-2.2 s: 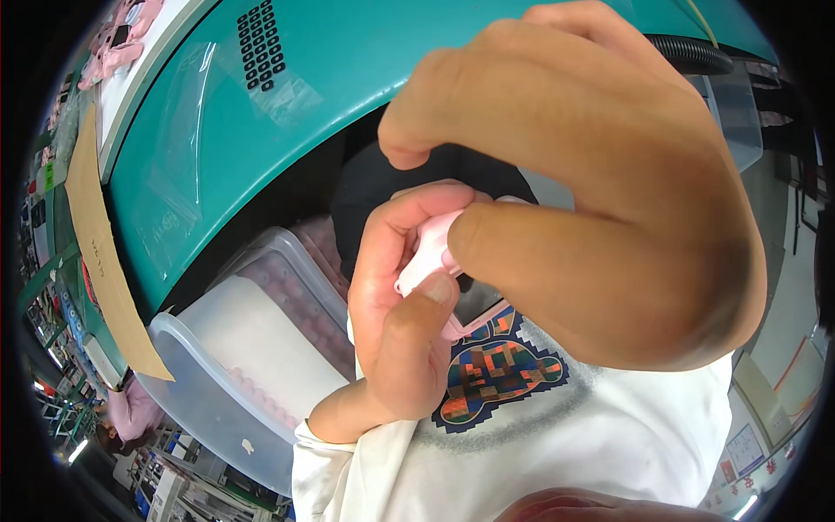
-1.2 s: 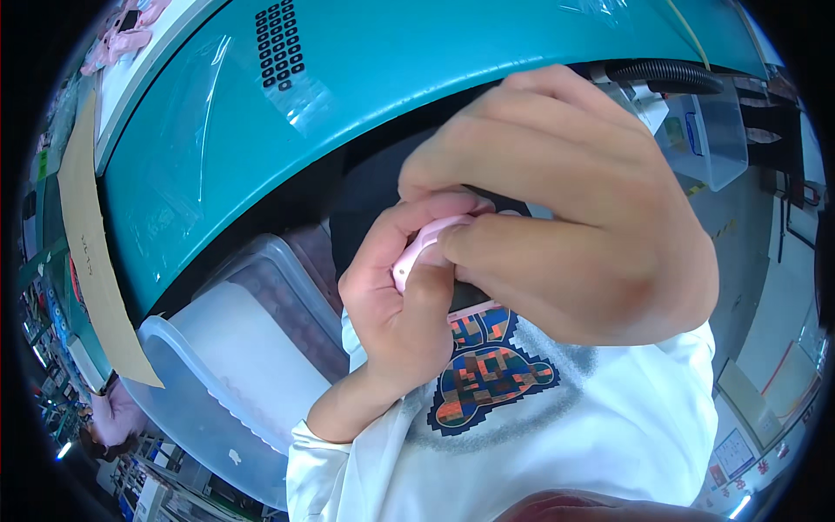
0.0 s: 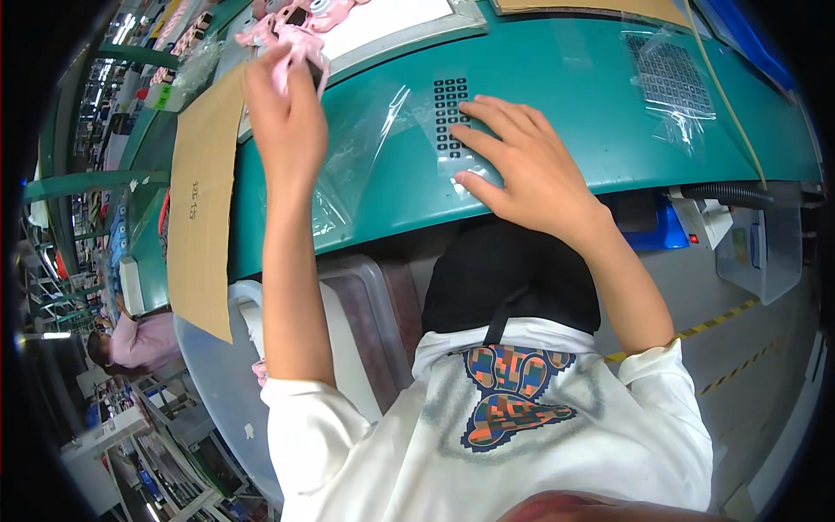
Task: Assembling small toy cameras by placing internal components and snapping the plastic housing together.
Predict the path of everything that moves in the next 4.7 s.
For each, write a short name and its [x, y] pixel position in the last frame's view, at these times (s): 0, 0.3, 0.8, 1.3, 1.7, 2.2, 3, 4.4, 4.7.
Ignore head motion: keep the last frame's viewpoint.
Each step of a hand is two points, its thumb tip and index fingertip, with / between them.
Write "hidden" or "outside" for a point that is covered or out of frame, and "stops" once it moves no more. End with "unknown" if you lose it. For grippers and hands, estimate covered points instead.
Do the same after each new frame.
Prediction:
pink toy camera: [305, 65] [356, 9] hidden hidden hidden hidden hidden hidden hidden
pink toy camera: [274, 358] [274, 358] [274, 358] [274, 358] [274, 358] [274, 358] [274, 358] [264, 373] [268, 364]
clear sheet of black lens stickers: [454, 128] [464, 135] [460, 161] [457, 180] [468, 184] [471, 184] [461, 187] [450, 149] [450, 149]
small black lens sticker: hidden hidden [483, 204] [480, 226] [485, 230] [491, 231] [494, 230] hidden hidden
left hand: [302, 61]/[289, 44] [363, 6]/outside [450, 256]/[445, 280] [472, 240]/[479, 224] [474, 243]/[487, 229] [482, 244]/[496, 233] [483, 238]/[502, 228] [273, 379]/[269, 382] [274, 362]/[264, 366]
right hand: [477, 162]/[461, 127] [492, 174]/[482, 139] [503, 208]/[494, 190] [499, 228]/[492, 219] [498, 235]/[493, 230] [499, 241]/[493, 230] [494, 242]/[492, 228] [556, 148]/[550, 142] [569, 137]/[564, 131]

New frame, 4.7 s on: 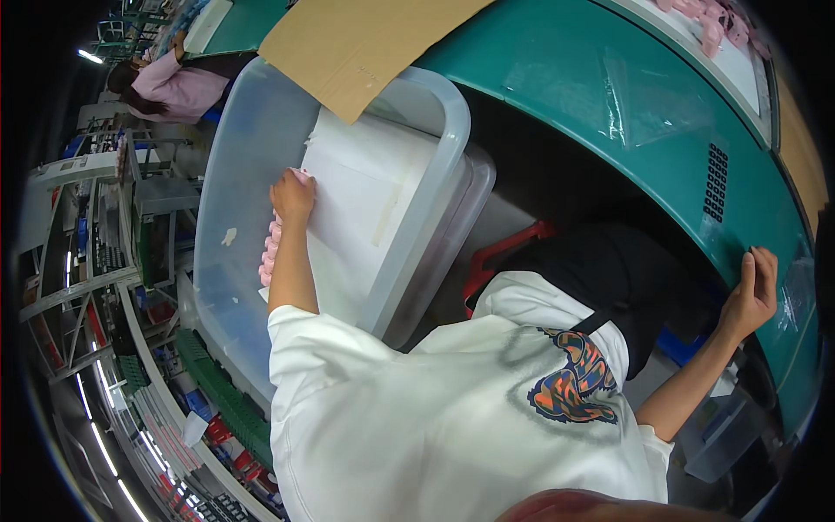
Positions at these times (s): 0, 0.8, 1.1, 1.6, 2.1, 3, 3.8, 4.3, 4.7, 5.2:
pink toy camera: [301, 177] [333, 217] [629, 341] [663, 366] [653, 352] [672, 338] [680, 40] outside hidden hidden
clear sheet of black lens stickers: [715, 189] [715, 189] [715, 189] [715, 189] [715, 189] [715, 189] [718, 185] [720, 196] [711, 214] [702, 218]
small black lens sticker: hidden hidden [725, 348] [718, 362] [718, 355] [684, 333] hidden hidden hidden hidden
left hand: [307, 180]/[293, 177] [283, 216]/[318, 164] [644, 347]/[670, 289] [694, 354]/[703, 338] [670, 356]/[696, 334] [681, 337]/[700, 322] [707, 38]/[692, 21] [699, 15]/outside [674, 258]/[671, 260] [668, 249]/[679, 248]
right hand: [746, 257]/[748, 251] [748, 269]/[753, 262] [717, 359]/[733, 343] [717, 366]/[727, 369] [714, 367]/[726, 372] [702, 357]/[711, 346] [705, 220]/[716, 193] [703, 235]/[715, 209] [694, 256]/[706, 226] [685, 266]/[697, 246]

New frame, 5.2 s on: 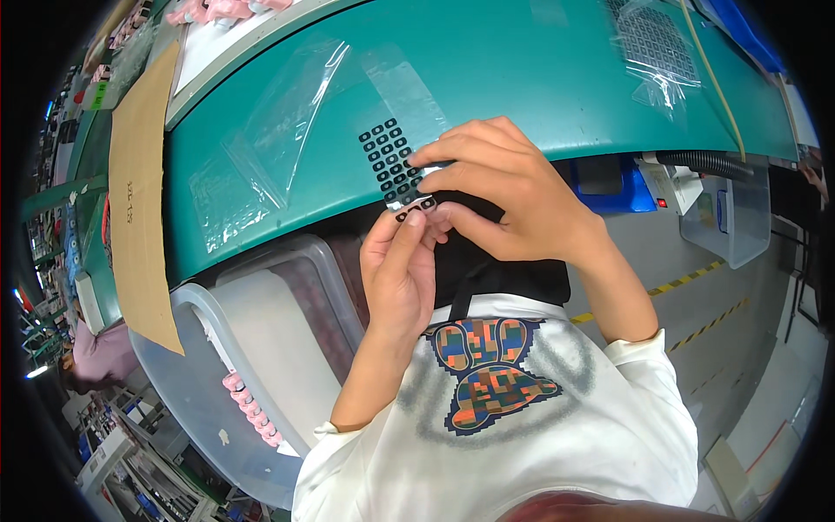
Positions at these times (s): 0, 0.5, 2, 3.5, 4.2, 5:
pink toy camera: [234, 382] [234, 382] hidden [388, 353] [463, 312] [452, 310]
clear sheet of black lens stickers: [394, 166] [400, 164] [400, 79] stops
small black lens sticker: [427, 204] [425, 207] [512, 128] [374, 376] [518, 314] [475, 306]
left hand: [413, 218]/[428, 202] [406, 217]/[425, 203] [193, 327]/[196, 314] [345, 406]/[358, 301] [508, 333]/[518, 258] [474, 321]/[486, 263]
right hand: [449, 210]/[430, 186] [442, 209]/[433, 202] [518, 138]/[508, 123] [397, 365]/[396, 372] [544, 312]/[552, 316] [506, 307]/[491, 295]

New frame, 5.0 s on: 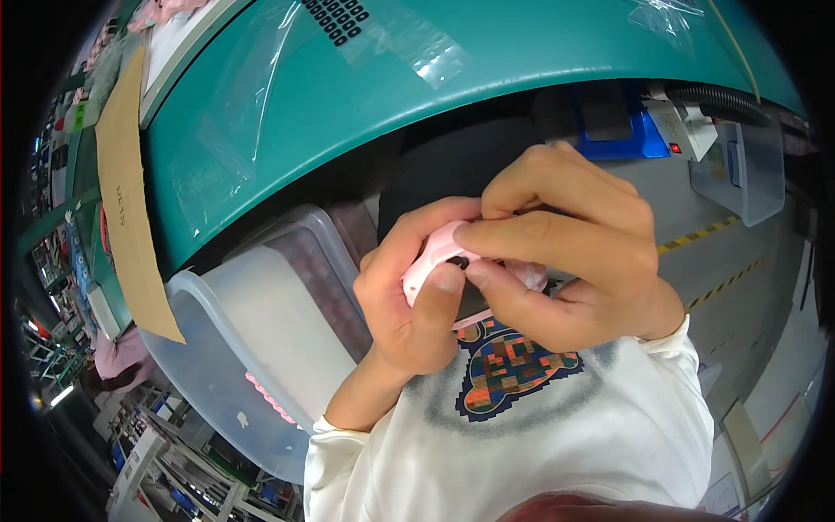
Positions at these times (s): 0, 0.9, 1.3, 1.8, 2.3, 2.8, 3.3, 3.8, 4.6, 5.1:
pink toy camera: [446, 268] [443, 264] [263, 101] outside hidden hidden hidden hidden hidden hidden
clear sheet of black lens stickers: [355, 26] [355, 26] [355, 26] [342, 17] [364, 51] [360, 86] [349, 102] [345, 93] [366, 22] [372, 12]
left hand: [459, 279]/[470, 210] [454, 279]/[465, 218] [235, 104]/[245, 60] outside [290, 96]/[310, 140] [380, 152]/[396, 137] [350, 165]/[368, 146] [321, 154]/[345, 132] [357, 75]/[386, 57] [343, 75]/[320, 76]
right hand: [496, 261]/[472, 246] [493, 251]/[464, 254] [459, 66]/[440, 35] [432, 72]/[412, 33] [426, 103]/[411, 89] [419, 140]/[414, 136] [387, 158]/[397, 155] [369, 146]/[376, 152] [391, 73]/[375, 57] [512, 12]/outside

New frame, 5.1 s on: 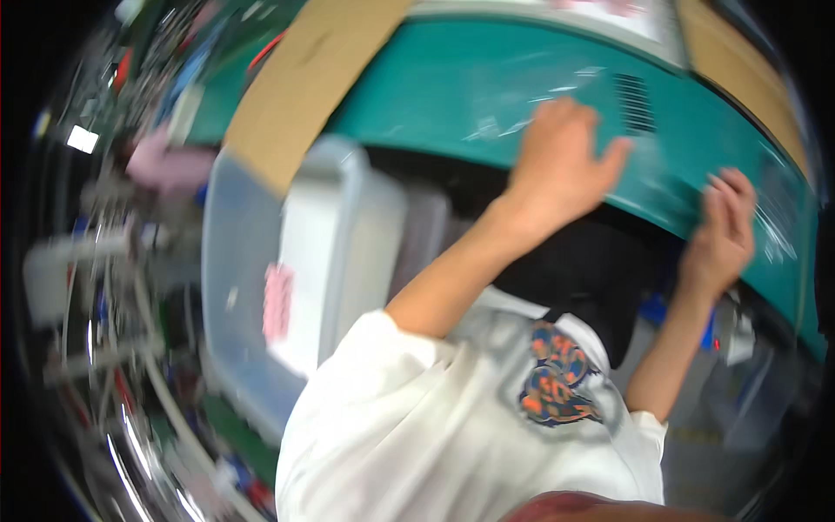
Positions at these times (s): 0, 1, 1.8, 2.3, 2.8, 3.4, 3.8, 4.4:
pink toy camera: hidden [279, 267] [250, 246] [546, 278] [659, 316] [662, 303] [659, 299] [655, 291]
small black lens sticker: hidden hidden [681, 177] [674, 238] [658, 306] [655, 305] [650, 301] [619, 276]
left hand: [612, 146]/[594, 130] [292, 253]/[284, 260] [245, 259]/[244, 238] [507, 270]/[520, 220] [626, 313]/[641, 263] [633, 311]/[650, 276] [631, 309]/[649, 276] [612, 278]/[628, 258]
right hand: [705, 191]/[707, 180] [709, 184]/[707, 174] [677, 185]/[681, 176] [641, 275]/[647, 265] [663, 320]/[670, 325] [661, 316]/[665, 319] [657, 312]/[660, 314] [645, 303]/[654, 278]

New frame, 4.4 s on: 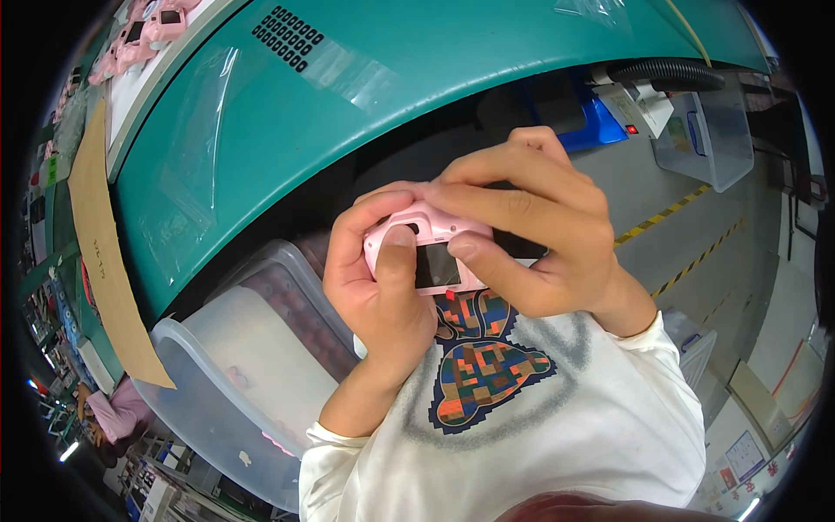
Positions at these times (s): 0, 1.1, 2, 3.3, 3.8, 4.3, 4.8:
pink toy camera: [428, 248] [156, 25] [120, 64] [120, 64] hidden hidden hidden
pink toy camera: [237, 378] [237, 378] [237, 378] [237, 378] [237, 378] [235, 383] [216, 363]
clear sheet of black lens stickers: [303, 47] [296, 43] [296, 124] [295, 76] [294, 62] stops
small black lens sticker: hidden hidden [327, 167] [340, 62] [384, 21] outside outside
left hand: [405, 239]/[402, 201] [156, 27]/[149, 23] [329, 185]/[335, 167] [267, 138]/[282, 120] [187, 348]/[169, 335] [235, 368]/[239, 373] [217, 361]/[226, 369]
right hand: [460, 238]/[433, 211] [353, 87]/[335, 57] [354, 162]/[338, 150] [352, 80]/[336, 63] [438, 0]/outside outside outside

